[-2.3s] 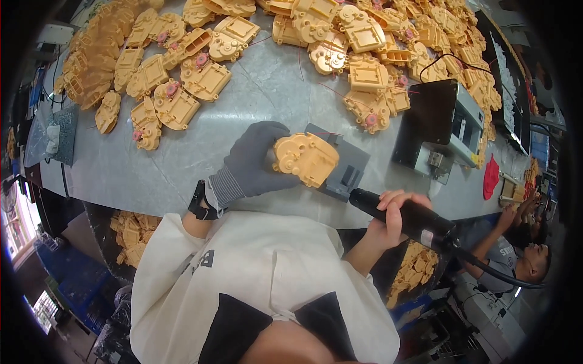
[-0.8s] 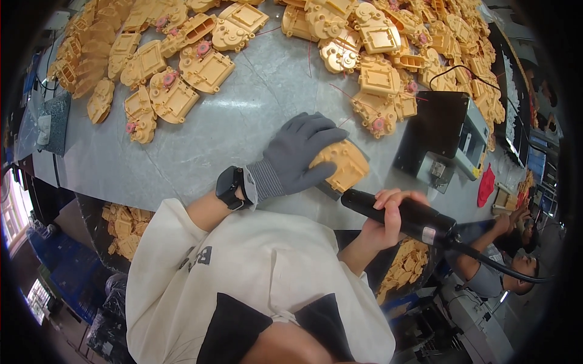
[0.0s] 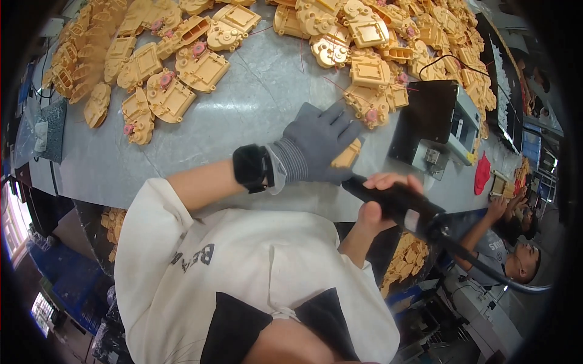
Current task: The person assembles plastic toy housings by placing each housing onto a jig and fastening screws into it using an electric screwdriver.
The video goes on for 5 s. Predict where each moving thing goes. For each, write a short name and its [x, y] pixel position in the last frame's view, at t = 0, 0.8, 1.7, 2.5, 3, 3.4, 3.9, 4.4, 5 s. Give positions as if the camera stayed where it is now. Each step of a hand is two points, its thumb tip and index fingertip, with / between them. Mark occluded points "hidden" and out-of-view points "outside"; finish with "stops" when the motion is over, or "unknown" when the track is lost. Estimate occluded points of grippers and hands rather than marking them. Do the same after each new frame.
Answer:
black electric screwdriver: [401, 206] [488, 218] [477, 203] [482, 206] [482, 202] [479, 209] [478, 204] [479, 210] [435, 230]
left hand: [348, 176]/[359, 128] [328, 171]/[339, 122] [323, 172]/[331, 118] [323, 175]/[333, 131] [321, 181]/[330, 140] [322, 181]/[332, 140] [319, 178]/[328, 133] [321, 177]/[329, 131] [323, 172]/[342, 135]
right hand: [370, 202]/[413, 181] [486, 191]/[502, 191] [470, 181]/[487, 181] [479, 186]/[492, 182] [480, 188]/[490, 185] [481, 191]/[496, 190] [472, 184]/[487, 184] [478, 191]/[492, 191] [433, 232]/[467, 211]

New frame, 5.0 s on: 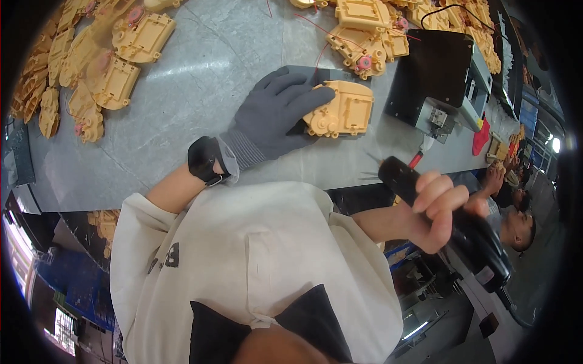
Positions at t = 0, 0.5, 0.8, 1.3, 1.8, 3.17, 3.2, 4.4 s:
black electric screwdriver: [448, 221] [448, 187] [450, 187] [451, 185] [448, 184] [435, 190] [439, 190] [422, 189]
left hand: [306, 135]/[327, 91] [309, 137]/[323, 81] [309, 137]/[322, 83] [308, 135]/[322, 85] [308, 135]/[322, 84] [309, 137]/[325, 88] [310, 136]/[324, 87] [308, 147]/[315, 111]
right hand: [445, 222]/[488, 204] [439, 180]/[483, 154] [442, 180]/[481, 152] [444, 180]/[482, 153] [443, 176]/[483, 152] [430, 190]/[472, 177] [449, 203]/[483, 185] [441, 201]/[472, 175]

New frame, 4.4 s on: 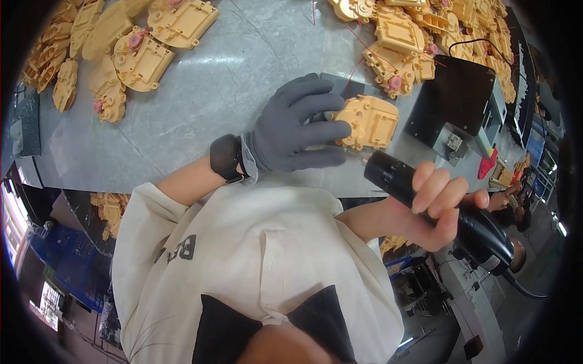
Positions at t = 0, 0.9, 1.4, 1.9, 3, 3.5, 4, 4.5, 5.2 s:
black electric screwdriver: [439, 208] [435, 204] [426, 219] [419, 221] [496, 199] [500, 205] [469, 235] [475, 177] [472, 157]
left hand: [334, 156]/[348, 123] [333, 155]/[344, 134] [333, 146]/[360, 113] [335, 142]/[358, 112] [335, 144]/[360, 112] [335, 146]/[360, 113] [337, 145]/[357, 110] [339, 151]/[357, 106] [337, 150]/[354, 108]
right hand: [453, 220]/[482, 200] [444, 222]/[479, 195] [425, 210]/[471, 198] [410, 206]/[454, 196] [496, 178]/[510, 182] [500, 181]/[511, 189] [473, 222]/[505, 216] [458, 140]/[506, 134] [442, 114]/[488, 114]

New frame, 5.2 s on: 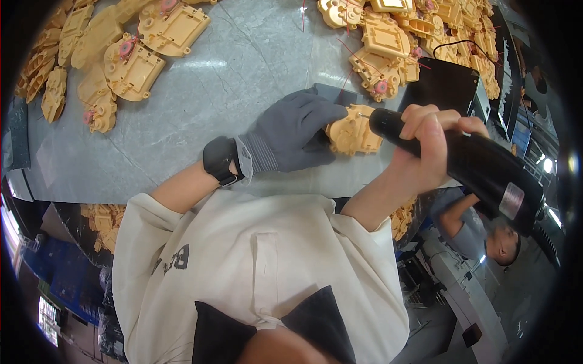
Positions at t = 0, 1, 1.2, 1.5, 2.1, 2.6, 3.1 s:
black electric screwdriver: [458, 159] [487, 99] [477, 69] [480, 66] [489, 214] [458, 219] [428, 181]
yellow plastic toy housing: [355, 130] [360, 134] [356, 130] [352, 128] [95, 231] hidden hidden
yellow plastic toy housing: [97, 101] [97, 101] [97, 101] [97, 101] [97, 101] [93, 125] [364, 135]
left hand: [328, 154]/[344, 113] [334, 138]/[338, 92] [345, 133]/[345, 86] [354, 135]/[341, 83] [85, 240]/[78, 243] [107, 126]/[82, 121] [355, 133]/[365, 106]
right hand: [430, 121]/[473, 119] [469, 67]/[484, 74] [457, 55]/[474, 59] [462, 56]/[478, 61] [492, 209]/[515, 199] [459, 206]/[474, 198] [420, 163]/[435, 157]

